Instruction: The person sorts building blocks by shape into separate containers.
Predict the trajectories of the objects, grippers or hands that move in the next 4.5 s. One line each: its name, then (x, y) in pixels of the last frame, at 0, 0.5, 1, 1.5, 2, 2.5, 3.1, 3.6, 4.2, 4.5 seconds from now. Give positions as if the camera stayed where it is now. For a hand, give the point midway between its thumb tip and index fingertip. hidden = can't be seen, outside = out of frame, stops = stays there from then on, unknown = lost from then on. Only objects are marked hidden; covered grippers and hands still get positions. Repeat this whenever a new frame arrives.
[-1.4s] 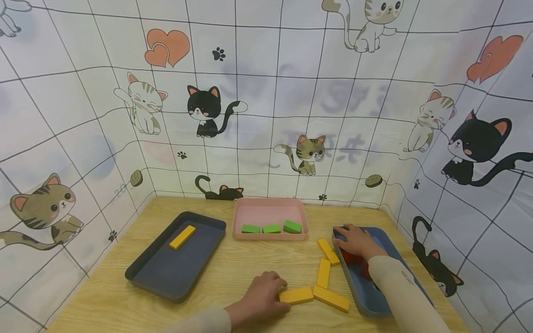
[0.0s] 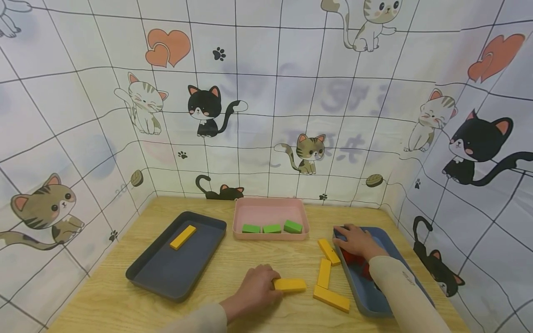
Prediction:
long yellow block: (290, 285) (278, 261) (260, 238) (233, 219) (205, 221) (196, 228) (197, 233) (194, 240) stops
left hand: (285, 289) (275, 267) (259, 243) (233, 226) (204, 226) (195, 234) (200, 228) (224, 226) (270, 244) (288, 256)

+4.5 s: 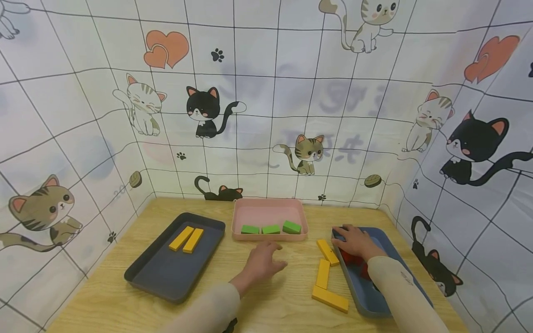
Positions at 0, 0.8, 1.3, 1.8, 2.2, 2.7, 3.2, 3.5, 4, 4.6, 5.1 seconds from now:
long yellow block: (330, 299) (331, 299) (332, 303) (332, 303) (325, 300) (317, 296) (312, 292) (307, 290) (297, 278) (279, 258) (267, 245)
left hand: (287, 256) (328, 296) (330, 304) (328, 304) (320, 301) (314, 296) (309, 293) (304, 290) (293, 278) (276, 261) (267, 250)

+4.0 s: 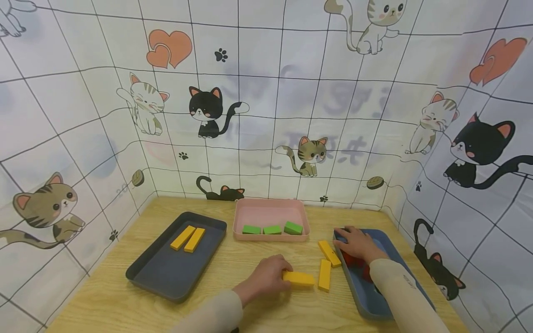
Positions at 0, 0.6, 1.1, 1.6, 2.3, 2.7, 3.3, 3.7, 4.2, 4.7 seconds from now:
long yellow block: (298, 279) (280, 259) (268, 246) (257, 237) (234, 226) (216, 225) (204, 232) (207, 237) stops
left hand: (295, 280) (277, 262) (268, 251) (257, 242) (237, 230) (216, 230) (205, 236) (208, 236) (213, 233) (232, 231)

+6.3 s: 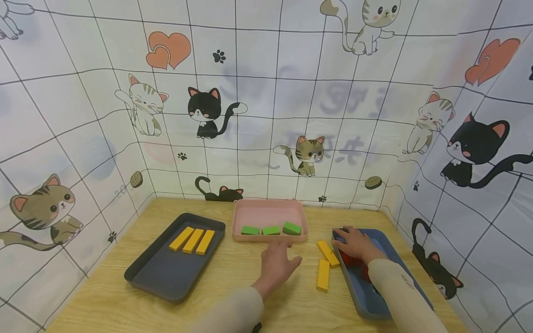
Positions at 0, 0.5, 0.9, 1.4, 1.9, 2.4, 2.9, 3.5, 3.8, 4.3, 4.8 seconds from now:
long yellow block: (323, 275) (323, 275) (323, 273) (322, 271) (310, 267) (299, 262) (288, 252) (266, 239) (257, 235) (240, 228) (217, 225)
left hand: (299, 253) (319, 265) (327, 272) (323, 278) (308, 273) (298, 266) (288, 257) (267, 244) (259, 239) (242, 231) (219, 229)

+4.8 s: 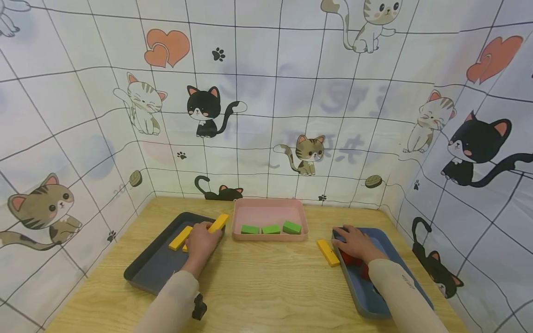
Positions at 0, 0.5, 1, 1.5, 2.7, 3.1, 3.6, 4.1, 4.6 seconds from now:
long yellow block: (217, 224) (210, 230) (215, 237) (214, 237) (212, 242) stops
left hand: (219, 229) (210, 235) (212, 237) (216, 234) (266, 242) (279, 246) (298, 249) (316, 252) (325, 254)

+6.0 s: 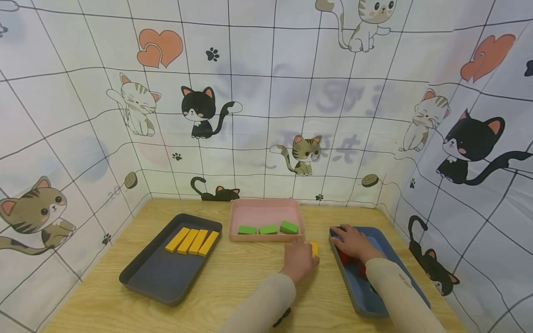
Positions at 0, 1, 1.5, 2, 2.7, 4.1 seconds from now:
long yellow block: (314, 252) (308, 255) (300, 252) (287, 246) (265, 245) (196, 247)
left hand: (317, 258) (306, 263) (302, 257) (291, 248) (267, 249) (195, 253)

